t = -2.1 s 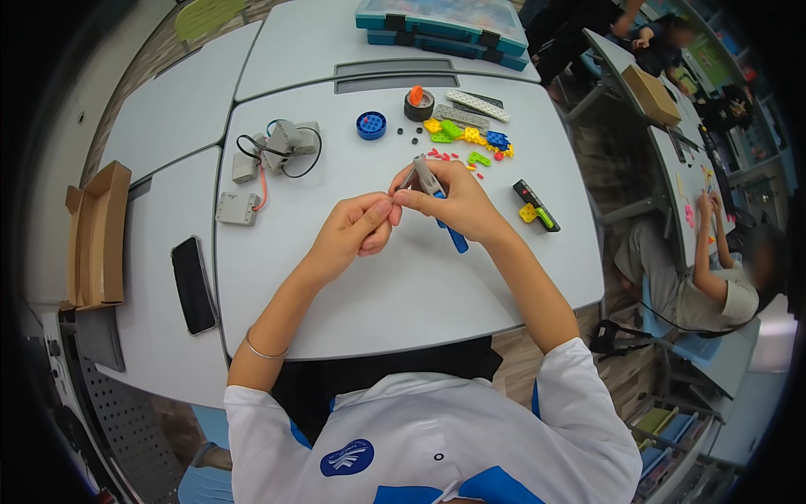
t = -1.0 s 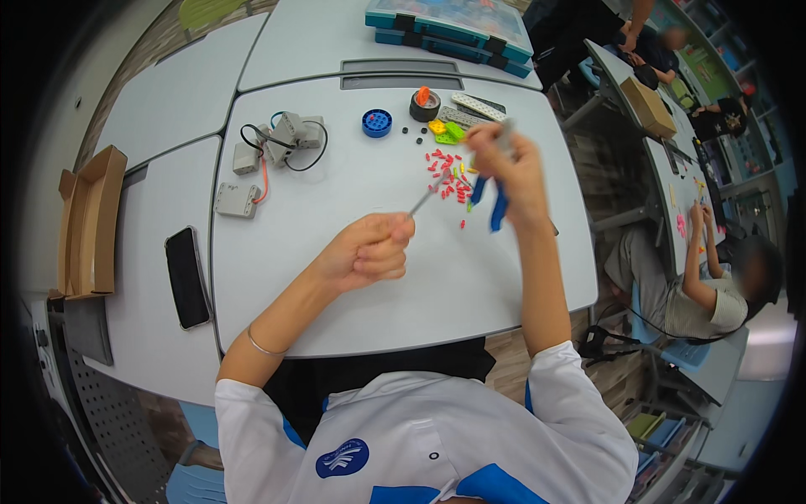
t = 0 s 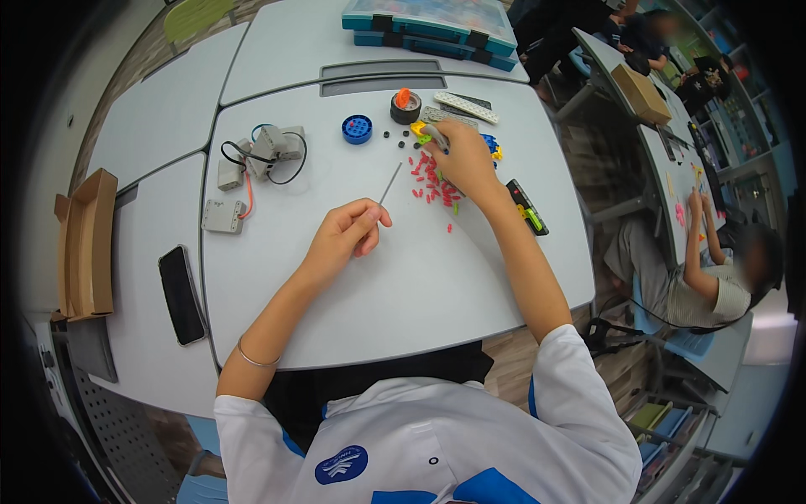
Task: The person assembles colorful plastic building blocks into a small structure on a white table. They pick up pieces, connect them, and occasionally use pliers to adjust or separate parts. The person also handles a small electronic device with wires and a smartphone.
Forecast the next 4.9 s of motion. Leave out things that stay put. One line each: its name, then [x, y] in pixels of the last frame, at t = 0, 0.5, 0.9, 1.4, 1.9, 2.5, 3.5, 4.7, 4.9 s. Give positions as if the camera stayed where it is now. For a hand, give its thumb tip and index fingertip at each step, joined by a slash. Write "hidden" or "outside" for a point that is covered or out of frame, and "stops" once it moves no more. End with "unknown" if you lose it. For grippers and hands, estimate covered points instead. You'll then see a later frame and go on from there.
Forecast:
blue-handled gray pliers: [438, 140] [550, 149] [546, 142] [532, 144] [547, 148] [519, 152] [448, 178] stops
long metal axle rod: [389, 186] [415, 192] [462, 173] [482, 205] [476, 200] stops
blue plastic wheel hub: [356, 129] [356, 129] [356, 129] [356, 129] [356, 129] [360, 137] [445, 130] [446, 116] [445, 117]
left hand: [378, 207]/[385, 228] [386, 206]/[388, 196] [430, 167]/[438, 161] [453, 193]/[468, 194] [364, 125]/[375, 115] [350, 153]/[355, 123] [420, 160]/[437, 111] [421, 124]/[427, 116] [421, 126]/[426, 118]
right hand: [428, 146]/[428, 135] [528, 119]/[519, 116] [531, 116]/[524, 115] [516, 121]/[512, 118] [535, 116]/[526, 113] [502, 138]/[506, 111] [429, 188]/[424, 166] [438, 179]/[424, 181] [439, 180]/[423, 181]

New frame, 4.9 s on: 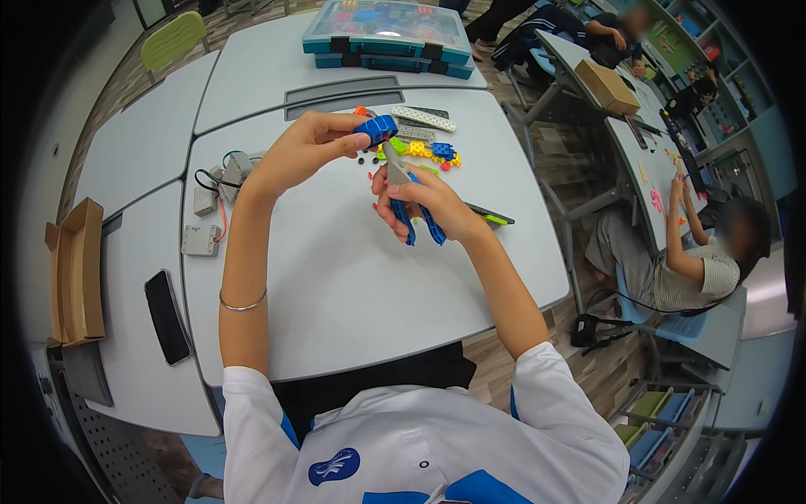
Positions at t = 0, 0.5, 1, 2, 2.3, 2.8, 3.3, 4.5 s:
blue-handled gray pliers: [404, 188] [401, 189] [411, 174] [415, 200] [417, 197] [426, 203] [511, 173] [421, 201]
blue plastic wheel hub: [377, 130] [373, 139] [385, 126] [330, 148] stops
dark gray perforated plate: [486, 213] [486, 213] [486, 213] [486, 213] [486, 213] [486, 213] [486, 213] [366, 178]
yellow connector block: [479, 222] [479, 222] [479, 222] [479, 222] [479, 222] [479, 222] [479, 222] [369, 202]
left hand: [371, 141]/[378, 133] [372, 153]/[378, 135] [377, 127]/[382, 127] [322, 134]/[322, 141] [359, 135]/[356, 136] [387, 168]/[386, 171] [388, 182]/[390, 178] [364, 211]/[364, 201]
right hand: [393, 191]/[379, 193] [384, 185]/[378, 197] [387, 168]/[393, 188] [391, 199]/[401, 208] [390, 194]/[401, 206] [405, 203]/[409, 217] [489, 189]/[491, 174] [408, 182]/[403, 212]

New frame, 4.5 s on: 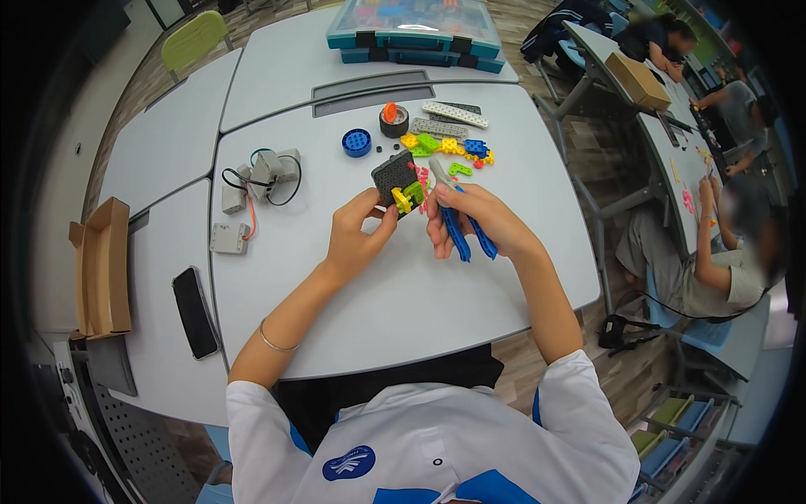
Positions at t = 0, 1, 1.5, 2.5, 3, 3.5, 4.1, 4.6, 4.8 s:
blue-handled gray pliers: [453, 202] [450, 219] [451, 214] [428, 224] [422, 227] [447, 213] [433, 243] [436, 236] [438, 235]
dark gray perforated plate: [397, 180] [397, 183] [399, 183] [401, 203] [388, 204] [314, 176] [387, 210] stops
yellow connector block: [401, 200] [407, 199] [408, 201] [385, 224] [381, 232] [329, 197] [375, 240] stops
left hand: [396, 210]/[395, 200] [398, 209]/[398, 198] [396, 207]/[396, 196] [386, 218]/[397, 187] [375, 188]/[391, 199] [321, 159]/[331, 170] [390, 206]/[392, 207] stops
right hand: [441, 182]/[436, 212] [439, 188]/[431, 228] [442, 188]/[432, 227] [404, 220]/[410, 251] [398, 224]/[410, 250] [418, 209]/[430, 234] [409, 249]/[425, 269] [413, 238]/[424, 261] [415, 236]/[424, 259]

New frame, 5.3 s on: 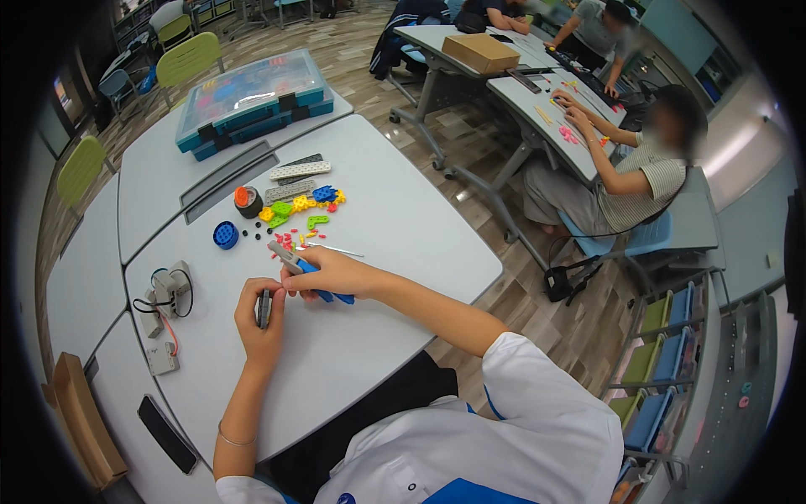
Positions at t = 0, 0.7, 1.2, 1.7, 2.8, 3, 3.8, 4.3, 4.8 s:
blue-handled gray pliers: [304, 268] [305, 269] [306, 266] [326, 341] [305, 293] [302, 305] stops
dark gray perforated plate: [263, 309] [267, 321] [270, 310] [235, 293] [240, 290] [243, 292] [246, 288] [245, 294] [251, 300]
yellow connector block: hidden hidden hidden hidden [241, 299] [244, 300] [259, 284] [255, 281] [260, 287]
left hand: [279, 291]/[276, 291] [283, 300]/[280, 294] [280, 294]/[279, 286] [243, 275]/[245, 272] [205, 275]/[252, 275] [208, 275]/[257, 278] [251, 291]/[251, 272] [279, 295]/[242, 277] [286, 300]/[246, 281]
right hand: [288, 287]/[288, 285] [290, 295]/[287, 285] [291, 293]/[292, 282] [321, 353]/[325, 361] [282, 279]/[292, 308] [280, 293]/[291, 320] stops

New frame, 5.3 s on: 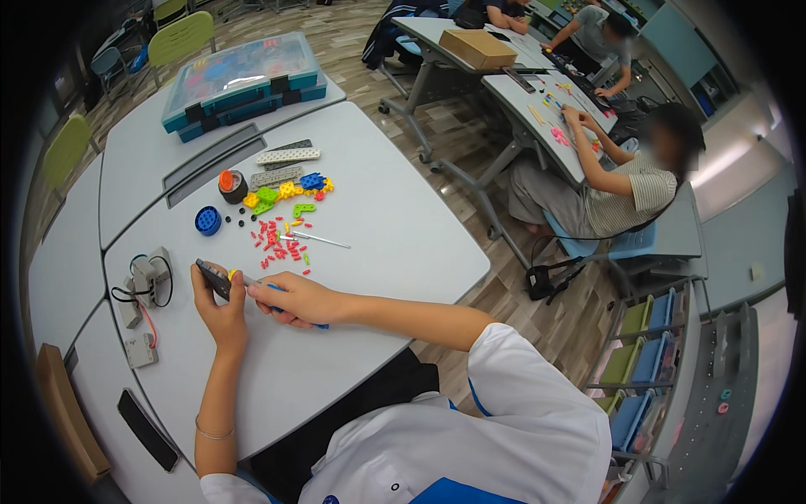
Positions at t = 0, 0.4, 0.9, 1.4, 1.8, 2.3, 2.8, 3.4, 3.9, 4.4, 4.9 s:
blue-handled gray pliers: [267, 294] [272, 296] [269, 303] [284, 286] [284, 293] [284, 290] [286, 292] [283, 315] [282, 317] [281, 309] [286, 300]
dark gray perforated plate: [214, 280] [212, 281] [212, 280] [190, 291] [220, 286] [229, 283] [223, 283] [233, 285] [231, 285] [228, 282] [234, 276]
yellow connector block: [233, 273] [226, 277] [218, 282] [211, 286] [236, 293] [243, 296] [237, 282] [247, 280] [247, 282] [245, 273] [247, 266]
left hand: [237, 272]/[220, 277] [234, 271]/[218, 276] [231, 269]/[217, 275] [200, 273]/[190, 279] [251, 284]/[232, 275] [258, 290]/[240, 278] [220, 264]/[230, 269] [243, 280]/[234, 273] [259, 288]/[232, 275] [254, 282]/[231, 271] [257, 276]/[231, 266]
right hand: [251, 290]/[271, 314] [247, 291]/[268, 317] [249, 287]/[268, 319] [262, 260]/[273, 295] [266, 268]/[273, 299] [269, 269]/[273, 300] [268, 276]/[277, 304] [263, 297]/[277, 327] [260, 296]/[278, 326] [258, 287]/[275, 320] [265, 276]/[276, 309]

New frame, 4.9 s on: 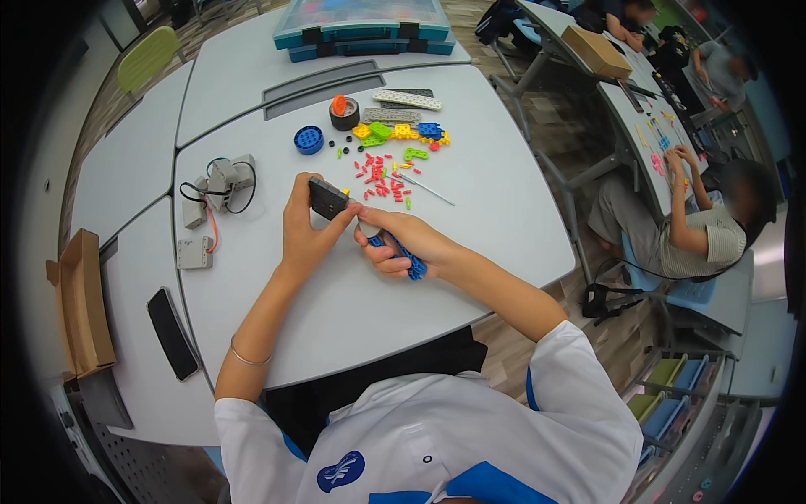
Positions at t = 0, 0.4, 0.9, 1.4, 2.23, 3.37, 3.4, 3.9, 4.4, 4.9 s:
blue-handled gray pliers: [379, 237] [383, 230] [398, 219] [382, 236] [387, 233] [405, 214] [406, 215] [432, 186] [447, 170] [395, 213]
dark gray perforated plate: [327, 199] [324, 190] [287, 191] [333, 205] [322, 186] [369, 187] [369, 188] [364, 184] [334, 187] [357, 199]
yellow connector block: [345, 193] [345, 186] [296, 184] [344, 200] [329, 187] [380, 216] [380, 217] [397, 189] [421, 172] hidden
left hand: [353, 206]/[327, 188] [357, 192]/[325, 182] [281, 167]/[291, 172] [359, 202]/[340, 181] [315, 162]/[351, 158] [364, 194]/[379, 212] [362, 195]/[378, 211] [365, 184]/[362, 199] [303, 153]/[358, 184] [330, 175]/[377, 180]
right hand: [363, 207]/[365, 244] [367, 201]/[368, 237] [388, 190]/[386, 227] [373, 210]/[369, 248] [379, 209]/[375, 247] [371, 225]/[378, 221] [371, 225]/[378, 222] [408, 182]/[413, 183] [419, 172]/[426, 168] [375, 215]/[373, 192]

